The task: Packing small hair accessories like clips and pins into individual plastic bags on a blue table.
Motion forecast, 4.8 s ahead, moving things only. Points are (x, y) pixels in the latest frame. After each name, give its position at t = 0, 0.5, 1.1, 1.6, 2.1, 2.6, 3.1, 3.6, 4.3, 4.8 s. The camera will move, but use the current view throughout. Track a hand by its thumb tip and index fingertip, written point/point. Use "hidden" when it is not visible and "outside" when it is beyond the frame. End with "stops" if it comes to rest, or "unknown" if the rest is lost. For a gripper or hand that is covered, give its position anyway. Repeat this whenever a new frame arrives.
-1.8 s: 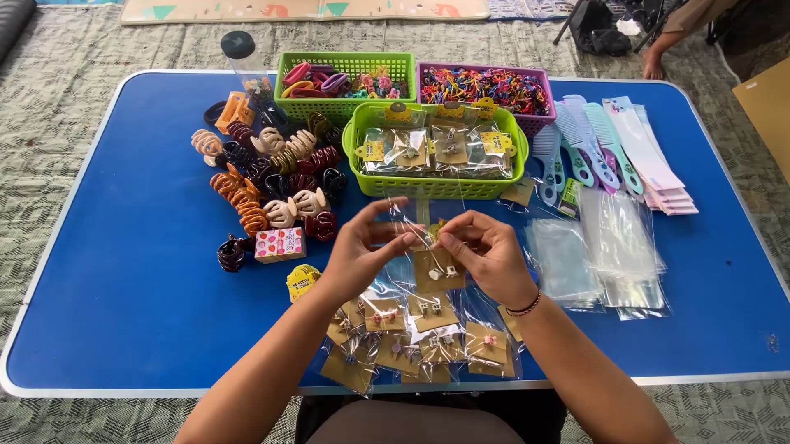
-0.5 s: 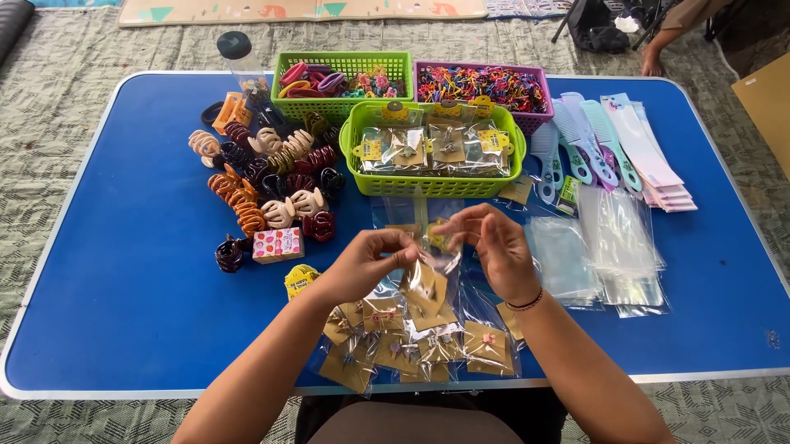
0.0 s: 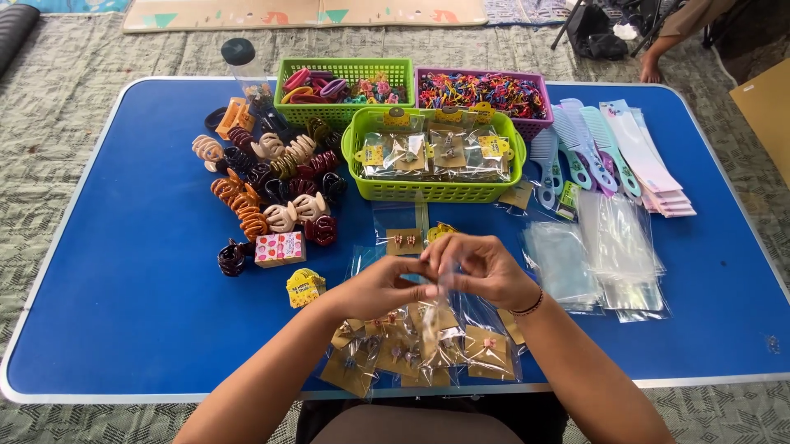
clear plastic bag with brown accessory card: (432, 318) (424, 275) (427, 262) (425, 259) (419, 264) (425, 277) (391, 234) (400, 242) (401, 245) (429, 274)
left hand: (440, 293)/(449, 291) (413, 241)/(425, 234) (422, 242)/(425, 221) (409, 235)/(421, 212) (430, 251)/(430, 236) (441, 265)/(443, 261) (396, 215)/(398, 213) (407, 230)/(410, 224) (408, 232)/(412, 227) (437, 266)/(440, 266)
right hand: (435, 281)/(438, 276) (446, 240)/(439, 228) (463, 239)/(438, 226) (452, 241)/(443, 224) (442, 245)/(439, 217) (442, 246)/(440, 250) (456, 232)/(461, 218) (460, 222)/(462, 219) (455, 250)/(448, 229) (462, 247)/(466, 212)

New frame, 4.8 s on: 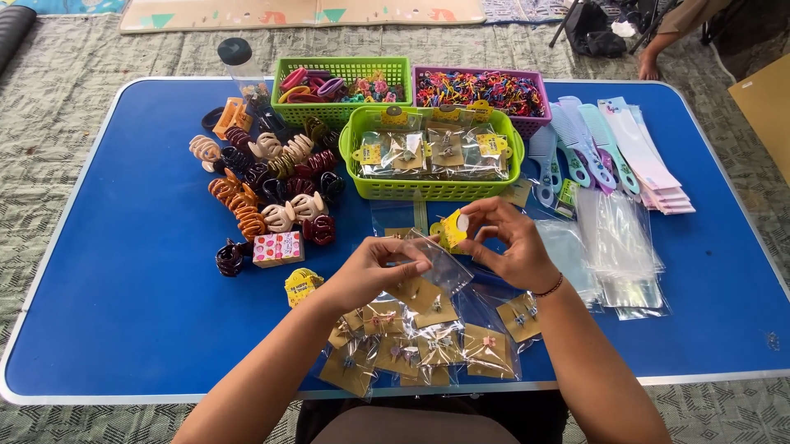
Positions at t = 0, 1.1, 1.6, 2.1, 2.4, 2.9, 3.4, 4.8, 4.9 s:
clear plastic bag with brown accessory card: (426, 274) (420, 264) (419, 267) (418, 277) (421, 278) (418, 278) (418, 277) (411, 262) (411, 263)
yellow header tag: (453, 228) (446, 245) (450, 225) (435, 242) (437, 241) (433, 245) (431, 243) (426, 234) (426, 234)
left hand: (434, 266)/(437, 265) (427, 254)/(432, 253) (431, 256)/(436, 256) (430, 259)/(432, 258) (431, 260)/(434, 263) (427, 263)/(428, 263) (428, 259)/(430, 256) (422, 239)/(423, 237) (422, 239)/(423, 237)
right hand: (459, 246)/(463, 211) (439, 251)/(433, 233) (464, 221)/(458, 211) (443, 249)/(440, 224) (443, 251)/(448, 214) (441, 250)/(438, 229) (439, 251)/(436, 229) (443, 250)/(438, 219) (442, 250)/(439, 219)

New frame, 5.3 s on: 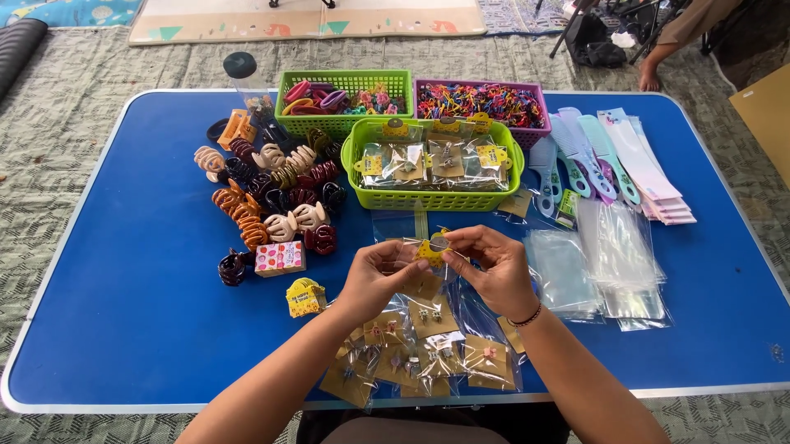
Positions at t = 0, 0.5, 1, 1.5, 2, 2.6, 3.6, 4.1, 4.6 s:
clear plastic bag with brown accessory card: (421, 277) (390, 252) (407, 263) (417, 282) (421, 284) (403, 268) (416, 287) stops
yellow header tag: (432, 250) (396, 225) (427, 254) hidden hidden (419, 244) (434, 262) stops
blue stapler: hidden (490, 274) (485, 245) (442, 269) (443, 276) (490, 266) hidden hidden hidden
left hand: (434, 262)/(433, 255) (395, 236)/(393, 227) (412, 261)/(420, 254) (422, 279)/(428, 281) (423, 280)/(426, 280) (412, 254)/(414, 249) (428, 272)/(429, 267) stops
right hand: (444, 258)/(444, 238) (480, 302)/(489, 262) (467, 271)/(472, 240) (430, 290)/(439, 261) (427, 290)/(438, 267) (465, 280)/(493, 261) (436, 272)/(433, 270) (437, 272)/(439, 281) (437, 272)/(435, 279)

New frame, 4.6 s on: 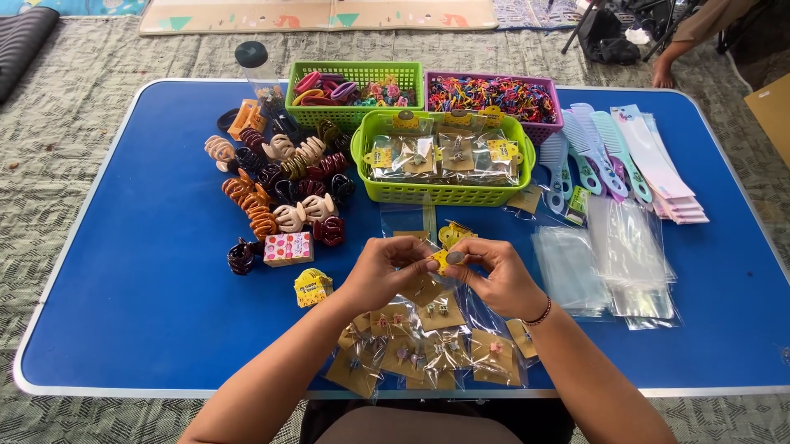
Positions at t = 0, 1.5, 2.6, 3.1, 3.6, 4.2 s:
clear plastic bag with brown accessory card: (426, 282) (398, 151) stops
clear plastic bag with brown accessory card: (409, 228) (398, 243) (450, 238) (442, 270) (446, 260) (438, 261)
yellow header tag: (446, 259) (430, 152) stops
left hand: (435, 265)/(438, 263) (402, 270)/(390, 220) (444, 264)/(449, 257) (424, 242)/(440, 231) (436, 256)/(442, 244) (435, 251)/(441, 244)
right hand: (446, 264)/(444, 271) (472, 188)/(444, 178) (471, 237)/(475, 198) (458, 249)/(445, 234) (473, 247)/(444, 248) (455, 253)/(450, 224)

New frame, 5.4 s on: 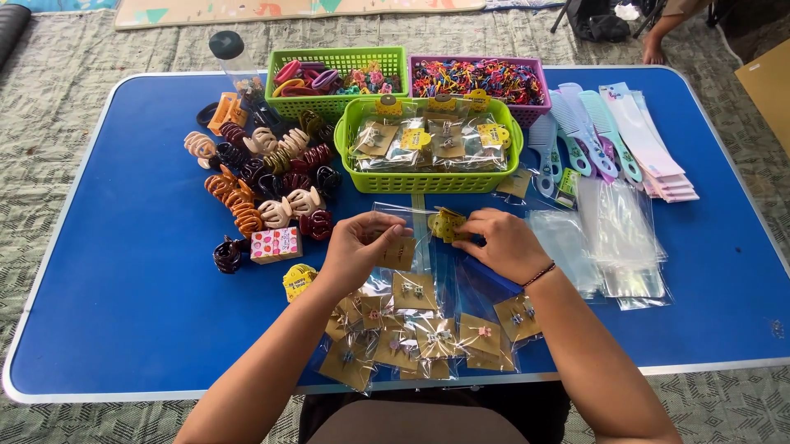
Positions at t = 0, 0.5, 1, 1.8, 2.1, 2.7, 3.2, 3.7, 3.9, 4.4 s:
clear plastic bag with brown accessory card: (399, 243) (399, 244) (400, 246) (423, 280) (420, 272) (387, 235) (416, 274) (414, 257) (418, 263) (420, 269)
yellow header tag: (447, 224) (449, 224) (468, 228) (445, 268) (443, 269) (440, 270) (438, 242) (443, 221) (445, 221) (459, 226)
left hand: (404, 229)/(410, 224) (405, 232)/(411, 225) (407, 234)/(411, 225) (430, 283)/(436, 281) (429, 265)/(433, 264) (391, 218)/(394, 213) (425, 266)/(428, 269) (425, 249)/(429, 254) (429, 257)/(433, 262) (426, 257)/(432, 256)
right hand: (455, 240)/(461, 238) (456, 241)/(468, 240) (464, 239)/(470, 220) (446, 260)/(447, 256) (447, 238)/(432, 245) (433, 285)/(447, 262) (450, 244)/(444, 243) (458, 230)/(449, 221) (456, 227)/(465, 217) (471, 218)/(470, 210)

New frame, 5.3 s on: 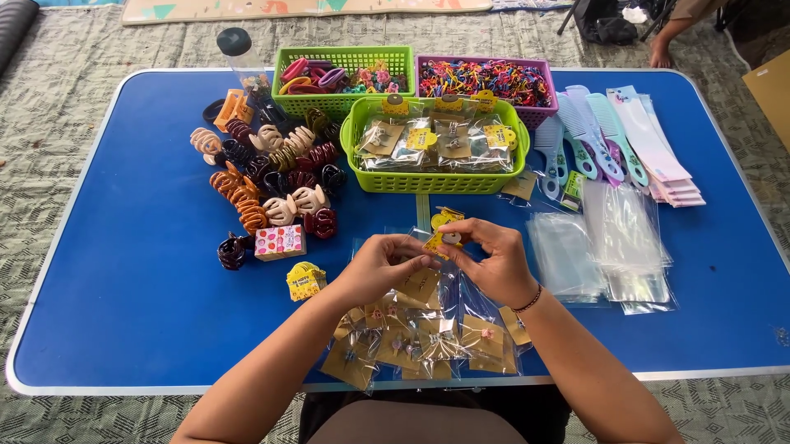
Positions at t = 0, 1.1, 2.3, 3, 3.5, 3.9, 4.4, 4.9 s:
clear plastic bag with brown accessory card: (421, 274) (422, 264) (412, 246) (417, 261) (413, 249) (412, 250) (415, 242) (423, 261)
yellow header tag: (441, 243) (444, 239) (433, 240) (440, 246) (431, 227) (431, 228) (438, 231) hidden
blue stapler: hidden hidden (476, 237) (457, 243) (480, 238) (478, 241) (470, 235) (446, 251)
left hand: (434, 263)/(440, 259) (432, 254)/(435, 255) (413, 244)/(421, 236) (425, 252)/(430, 248) (426, 236)/(426, 231) (425, 236)/(425, 232) (420, 241)/(424, 236) (424, 257)/(426, 259)
right hand: (442, 245)/(438, 227) (444, 248)/(442, 224) (457, 252)/(470, 214) (430, 275)/(448, 239) (447, 243)/(457, 228) (449, 243)/(451, 231) (444, 251)/(456, 220) (430, 266)/(440, 241)

